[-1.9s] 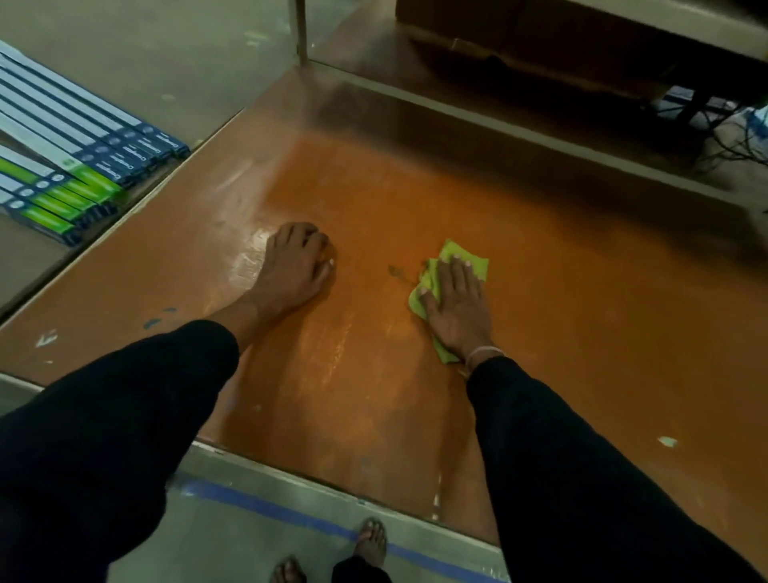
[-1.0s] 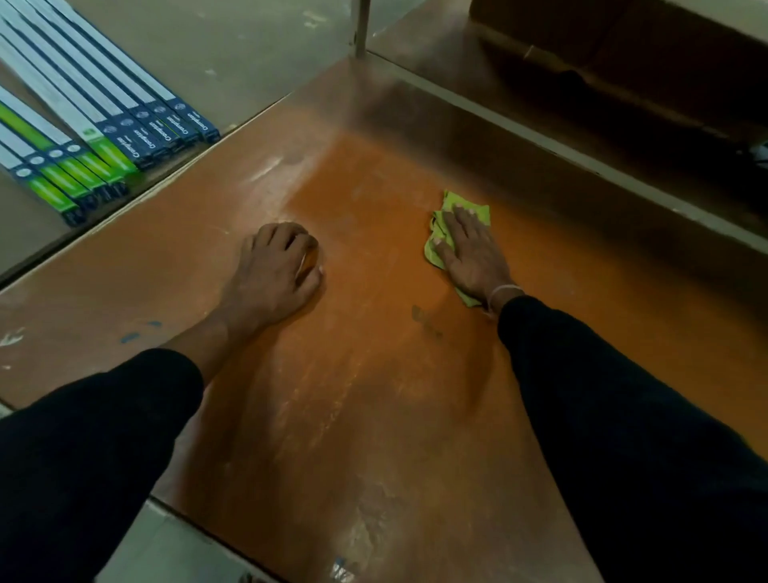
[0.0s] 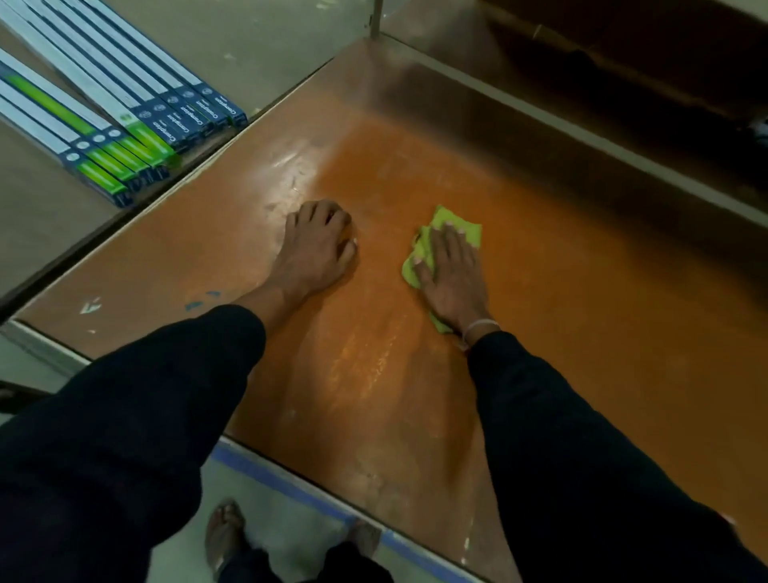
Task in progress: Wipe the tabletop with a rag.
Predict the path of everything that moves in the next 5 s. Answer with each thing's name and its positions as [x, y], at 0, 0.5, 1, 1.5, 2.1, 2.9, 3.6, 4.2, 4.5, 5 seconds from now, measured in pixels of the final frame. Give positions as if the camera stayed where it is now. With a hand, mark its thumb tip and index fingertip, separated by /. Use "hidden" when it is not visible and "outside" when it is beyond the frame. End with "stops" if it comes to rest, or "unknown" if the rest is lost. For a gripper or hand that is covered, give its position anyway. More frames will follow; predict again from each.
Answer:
yellow-green rag: [442, 262] [421, 335] [365, 379] [313, 344] [380, 229] [378, 147] [296, 115] [333, 156] [282, 135] [203, 189]
left hand: [352, 241]/[342, 225] [344, 246]/[340, 230] [251, 233]/[252, 215] [232, 221]/[236, 204] [238, 213]/[240, 194] [237, 196]/[236, 177] [239, 197]/[235, 176] [213, 205]/[215, 188] [159, 255]/[164, 232] [75, 288]/[84, 256]
right hand: [420, 255]/[438, 228] [399, 334]/[422, 295] [339, 368]/[374, 331] [288, 338]/[318, 298] [359, 219]/[383, 197] [358, 136]/[378, 122] [277, 109]/[282, 91] [307, 145]/[332, 130] [258, 124]/[279, 107] [175, 184]/[197, 155]

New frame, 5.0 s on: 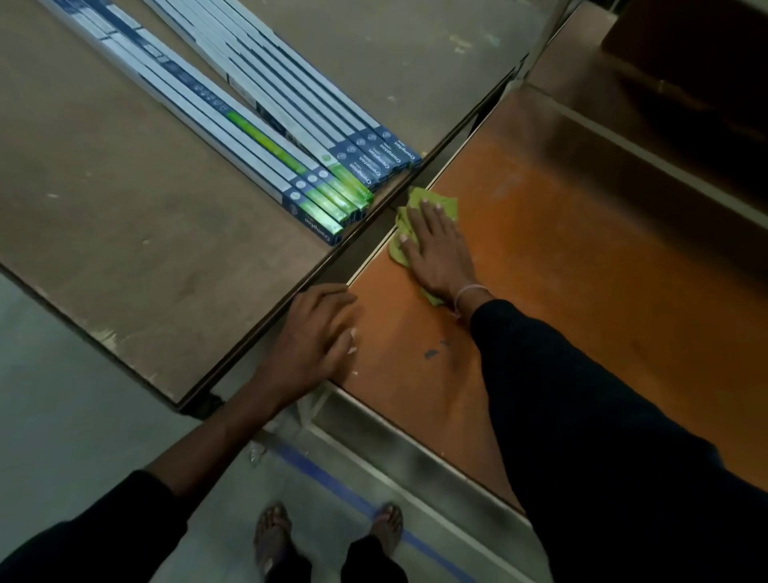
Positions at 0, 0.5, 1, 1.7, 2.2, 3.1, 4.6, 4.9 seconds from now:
yellow-green rag: [424, 238] [339, 331] [385, 364] [505, 397] [507, 410] [525, 416] outside outside
left hand: [351, 331]/[353, 301] [267, 290]/[273, 265] [308, 281]/[315, 258] [394, 318]/[401, 293] [406, 332]/[415, 314] [510, 421]/[497, 395] outside outside
right hand: [407, 234]/[417, 205] [312, 342]/[331, 299] [359, 373]/[385, 330] [487, 386]/[517, 360] [488, 406]/[514, 367] [556, 443]/[567, 423] outside outside

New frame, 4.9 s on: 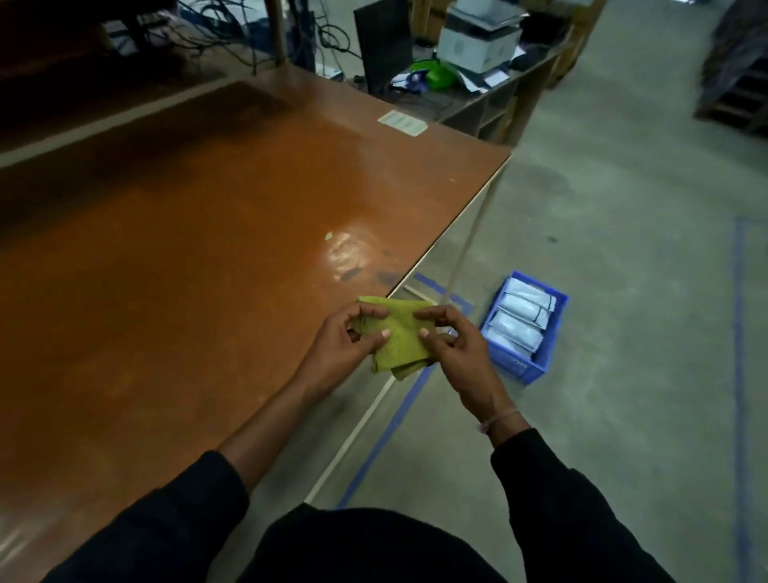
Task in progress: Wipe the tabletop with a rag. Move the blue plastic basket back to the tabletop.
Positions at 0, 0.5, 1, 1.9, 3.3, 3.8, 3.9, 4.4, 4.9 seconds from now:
yellow-green rag: [397, 334] [455, 252] [464, 192] [455, 175] [446, 174] stops
left hand: [385, 332]/[385, 316] [448, 249]/[452, 230] [463, 184]/[461, 168] [453, 168]/[455, 157] [566, 260]/[561, 251] [515, 298]/[514, 290] [510, 302]/[507, 294] [497, 306]/[500, 296] [504, 298]/[511, 287]
right hand: [423, 332]/[421, 318] [475, 257]/[483, 241] [483, 195]/[490, 183] [468, 171]/[476, 163] [630, 282]/[636, 277] [566, 319]/[576, 317] [559, 324]/[570, 321] [550, 330]/[556, 321] [567, 320]/[570, 310]

